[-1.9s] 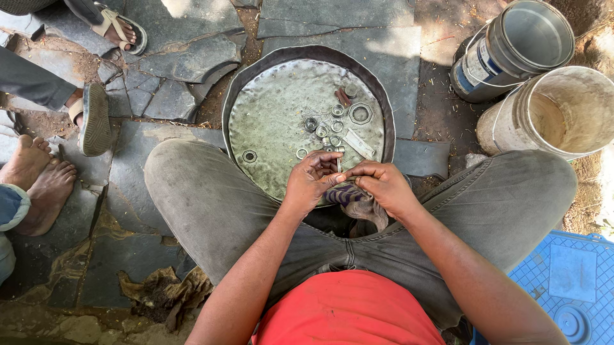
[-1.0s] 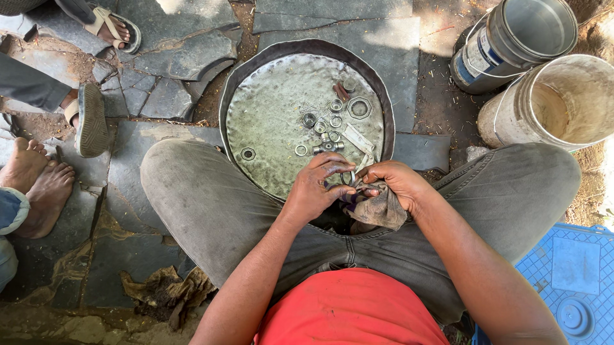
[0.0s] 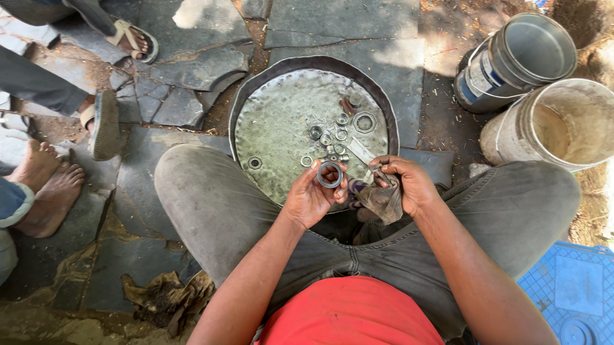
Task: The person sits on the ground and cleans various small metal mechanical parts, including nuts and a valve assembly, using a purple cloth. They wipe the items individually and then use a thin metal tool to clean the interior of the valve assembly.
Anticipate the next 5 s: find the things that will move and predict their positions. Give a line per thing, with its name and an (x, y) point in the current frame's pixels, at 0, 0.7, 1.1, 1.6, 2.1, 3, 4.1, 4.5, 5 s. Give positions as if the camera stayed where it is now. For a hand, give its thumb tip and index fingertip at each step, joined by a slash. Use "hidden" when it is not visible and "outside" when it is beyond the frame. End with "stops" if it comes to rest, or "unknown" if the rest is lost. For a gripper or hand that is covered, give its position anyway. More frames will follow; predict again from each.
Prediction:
purple striped cloth: (380, 198) (375, 193) (385, 182) (384, 185) (384, 188) (354, 172) (328, 168) (342, 172) (368, 165)
dark metal ring: (330, 175) (310, 162) (297, 154) (309, 150) (304, 145) (295, 135) stops
left hand: (314, 159)/(342, 169) (299, 152)/(315, 154) (305, 153)/(301, 142) (315, 159)/(309, 136) (285, 129)/(307, 121) (325, 147)/(341, 155) (326, 148)/(327, 147) (323, 151)/(312, 143) (352, 178)/(346, 157)
right hand: (384, 168)/(372, 165) (383, 159)/(384, 152) (394, 151)/(395, 146) (388, 153)/(390, 148) (395, 150)/(393, 147) (391, 136)/(389, 123) (337, 185)/(340, 169) (367, 151)/(366, 148) (362, 132)/(355, 123)

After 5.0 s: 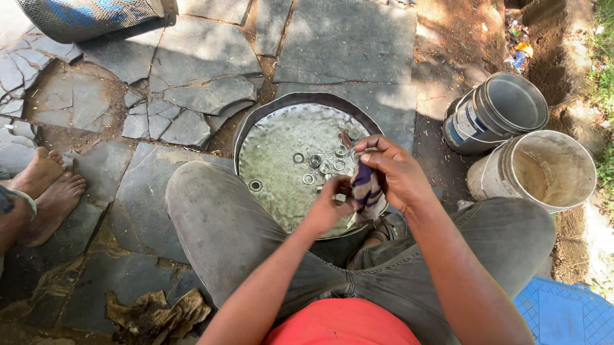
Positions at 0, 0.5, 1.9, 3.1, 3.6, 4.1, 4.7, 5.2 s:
purple striped cloth: (366, 189) (374, 182) (313, 173) (359, 179) (332, 180) (331, 180) (349, 169) (350, 166)
left hand: (350, 201)/(345, 181) (352, 200)/(336, 193) (301, 159)/(310, 156) (338, 196)/(340, 171) (339, 213)/(333, 187) (335, 218)/(332, 199) (350, 214)/(346, 183) (345, 209)/(348, 195)
right hand: (364, 157)/(358, 148) (413, 152)/(411, 143) (375, 169)/(339, 155) (368, 167)/(366, 168) (332, 190)/(339, 180) (338, 196)/(337, 187) (348, 173)/(354, 165) (351, 178)/(351, 168)

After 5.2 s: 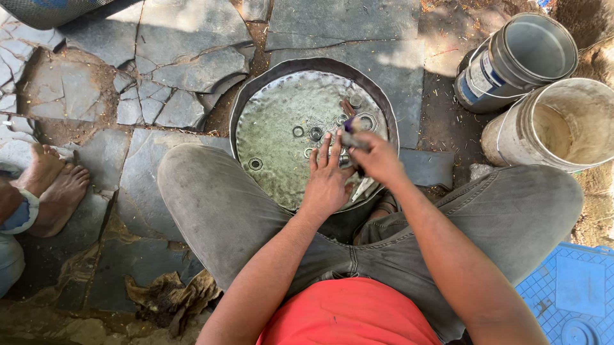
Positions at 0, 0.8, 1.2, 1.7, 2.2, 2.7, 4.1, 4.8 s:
purple striped cloth: (352, 140) (348, 135) (319, 167) (335, 163) (319, 158) (334, 143) (325, 148) (306, 149)
left hand: (348, 186)/(351, 172) (301, 137)/(337, 129) (287, 138)/(323, 129) (283, 138)/(320, 130) (284, 139)/(326, 127) (278, 138)/(323, 123) (335, 157)/(329, 144) (306, 141)/(308, 136)
right hand: (353, 153)/(353, 142) (356, 150)/(351, 137) (331, 193)/(319, 175) (329, 197)/(309, 179) (335, 192)/(313, 168) (348, 168)/(330, 146) (324, 197)/(325, 170) (329, 190)/(332, 182)

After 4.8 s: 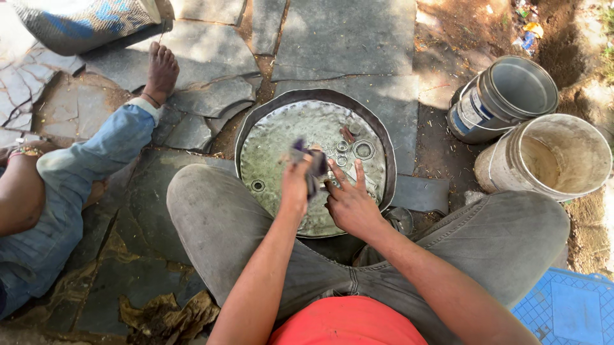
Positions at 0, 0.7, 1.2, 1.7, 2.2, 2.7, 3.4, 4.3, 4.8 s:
purple striped cloth: (310, 165) (315, 162) (332, 174) (324, 173) (333, 173) (324, 191) (329, 198) (335, 215) (336, 213)
left hand: (310, 157)/(312, 153) (316, 159)/(324, 159) (333, 169)/(337, 168) (326, 166)/(330, 161) (344, 176)/(336, 161) (321, 161)/(319, 158) (349, 180)/(344, 174) (353, 190)/(355, 181) (356, 192)/(353, 183)
right hand: (331, 205)/(333, 197) (325, 222)/(324, 215) (325, 225)/(334, 218) (316, 235)/(320, 229) (385, 155)/(344, 149) (379, 160)/(332, 152) (390, 148)/(345, 152) (367, 161)/(323, 169) (364, 162)/(324, 170)

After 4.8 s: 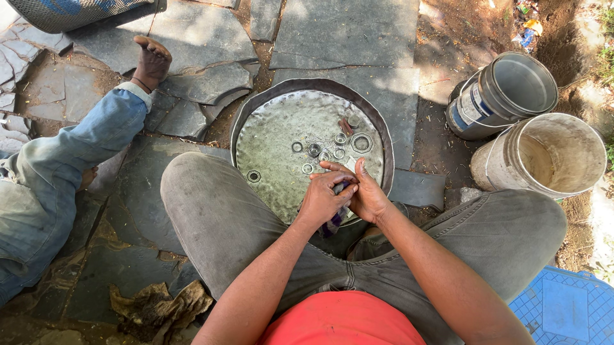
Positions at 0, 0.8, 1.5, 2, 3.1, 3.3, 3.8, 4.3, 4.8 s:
purple striped cloth: (334, 209) (332, 206) (331, 205) (332, 203) (332, 194) (308, 157) (271, 105) (278, 83) (284, 102)
left hand: (355, 188)/(353, 179) (337, 170)/(340, 163) (341, 172)/(342, 157) (336, 172)/(336, 162) (327, 141)/(329, 143) (311, 100)/(313, 100) (278, 83)/(277, 82) (285, 78)/(282, 74) (293, 94)/(291, 91)
right hand: (365, 158)/(323, 165) (351, 169)/(346, 165) (359, 163)/(350, 160) (415, 144)/(439, 132) (333, 185)/(327, 180) (358, 165)/(356, 162) (341, 200)/(343, 193) (328, 190)/(328, 173) (332, 190)/(330, 180)

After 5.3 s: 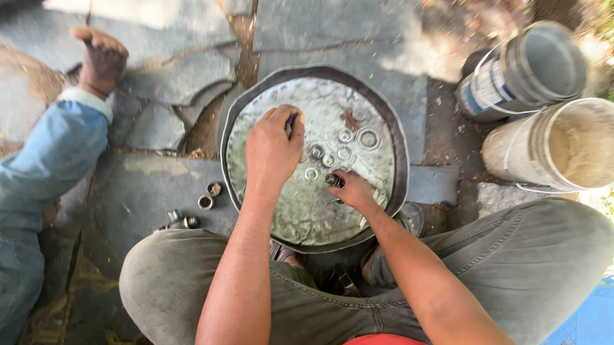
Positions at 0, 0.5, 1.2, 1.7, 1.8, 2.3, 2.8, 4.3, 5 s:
purple striped cloth: (292, 129) (301, 196) (317, 238) (327, 224) (330, 222) (331, 221) (329, 221) (325, 222) (319, 214)
cross-shaped metal joint: (338, 181) (395, 188) (412, 205) (419, 213) (418, 209) (419, 201) (425, 193) (424, 190) (404, 187)
left hand: (300, 119)/(296, 115) (304, 147)/(298, 141) (326, 186)/(318, 180) (330, 182)/(323, 178) (332, 182)/(326, 178) (333, 183)/(328, 178) (330, 182)/(325, 175) (327, 184)/(324, 175) (389, 208)/(387, 181)
right hand: (332, 190)/(333, 173) (438, 203)/(408, 175) (474, 201)/(432, 198) (512, 214)/(448, 211) (510, 208)/(447, 206) (509, 194)/(447, 193) (522, 191)/(457, 184) (523, 193)/(454, 182) (472, 180)/(424, 181)

